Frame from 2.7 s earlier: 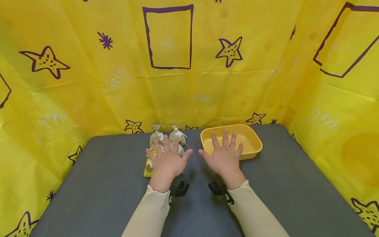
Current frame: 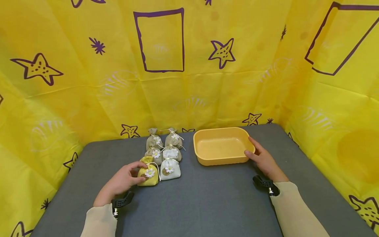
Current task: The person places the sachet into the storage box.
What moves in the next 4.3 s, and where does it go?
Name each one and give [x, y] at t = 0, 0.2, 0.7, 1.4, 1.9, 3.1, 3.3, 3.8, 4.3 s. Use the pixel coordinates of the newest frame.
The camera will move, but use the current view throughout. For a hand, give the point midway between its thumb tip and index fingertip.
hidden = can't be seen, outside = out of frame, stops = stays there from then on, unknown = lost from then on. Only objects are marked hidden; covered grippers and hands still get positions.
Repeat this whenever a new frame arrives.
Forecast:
yellow sachet with white flower: [149, 173] [147, 172] [141, 163] [178, 138] [208, 137] [232, 137] [236, 137] [237, 136] [236, 142]
left hand: [144, 175] [142, 174] [135, 164] [172, 140] [206, 138] [230, 139] [235, 138] [231, 135] [186, 150]

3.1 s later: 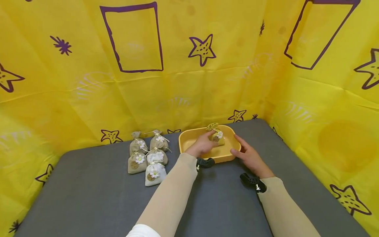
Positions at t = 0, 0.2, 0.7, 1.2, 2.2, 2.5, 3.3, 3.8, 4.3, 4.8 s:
yellow sachet with white flower: [217, 136] [221, 136] [221, 135] [213, 146] stops
white sachet with white flower: [155, 172] [155, 172] [155, 172] [155, 172] [155, 172] [145, 177] [149, 179] [151, 179] [150, 179] [148, 176]
yellow plastic storage box: [210, 145] [210, 145] [210, 146] [210, 147] [210, 149] [211, 153] stops
left hand: [216, 137] [220, 136] [216, 134] [169, 153] [144, 177] [145, 177] [149, 179] [152, 180] [149, 178] [146, 176]
right hand: [232, 143] [232, 143] [231, 142] [231, 143] [232, 144] [235, 147] stops

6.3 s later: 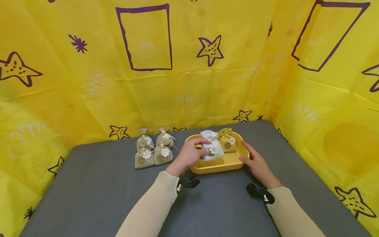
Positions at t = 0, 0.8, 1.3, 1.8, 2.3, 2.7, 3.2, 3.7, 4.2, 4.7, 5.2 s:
white sachet with white flower: [212, 147] [227, 150] [233, 149] stops
left hand: [208, 149] [224, 152] [234, 152] [232, 147] [205, 162] [144, 159] [122, 155] [134, 155] [140, 157] [141, 161] [141, 160]

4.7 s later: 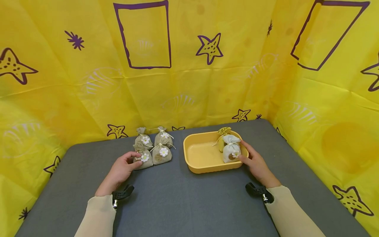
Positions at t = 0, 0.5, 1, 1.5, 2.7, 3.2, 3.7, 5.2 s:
beige sachet with white flower: [144, 159] [143, 161] [137, 164] [133, 158] [207, 142] [211, 143] stops
left hand: [139, 161] [140, 159] [134, 162] [129, 155] [205, 142] [209, 143] [208, 145] [147, 142]

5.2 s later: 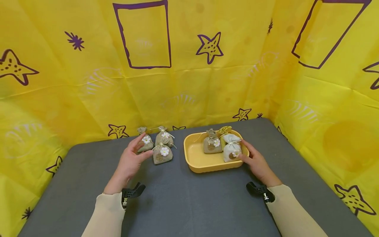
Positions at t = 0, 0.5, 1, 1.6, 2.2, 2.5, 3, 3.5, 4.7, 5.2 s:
beige sachet with white flower: [163, 153] [162, 154] [164, 156] [168, 160] [166, 158] [162, 156] [178, 147] [200, 147] [216, 152] [217, 152]
left hand: [147, 142] [152, 148] [159, 157] [162, 161] [160, 157] [157, 154] [172, 146] [194, 148] [214, 153] [214, 154]

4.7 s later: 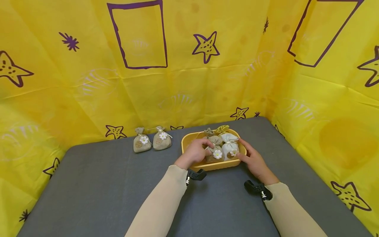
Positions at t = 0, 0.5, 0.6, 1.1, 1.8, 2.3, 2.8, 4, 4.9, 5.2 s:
beige sachet with white flower: [142, 142] [142, 142] [142, 142] [142, 142] [142, 142] [142, 142] [142, 142] [149, 156] [159, 160] [164, 152]
left hand: [211, 152] [211, 153] [211, 153] [212, 149] [146, 153] [118, 152] [129, 142] [145, 156] [156, 159] [160, 151]

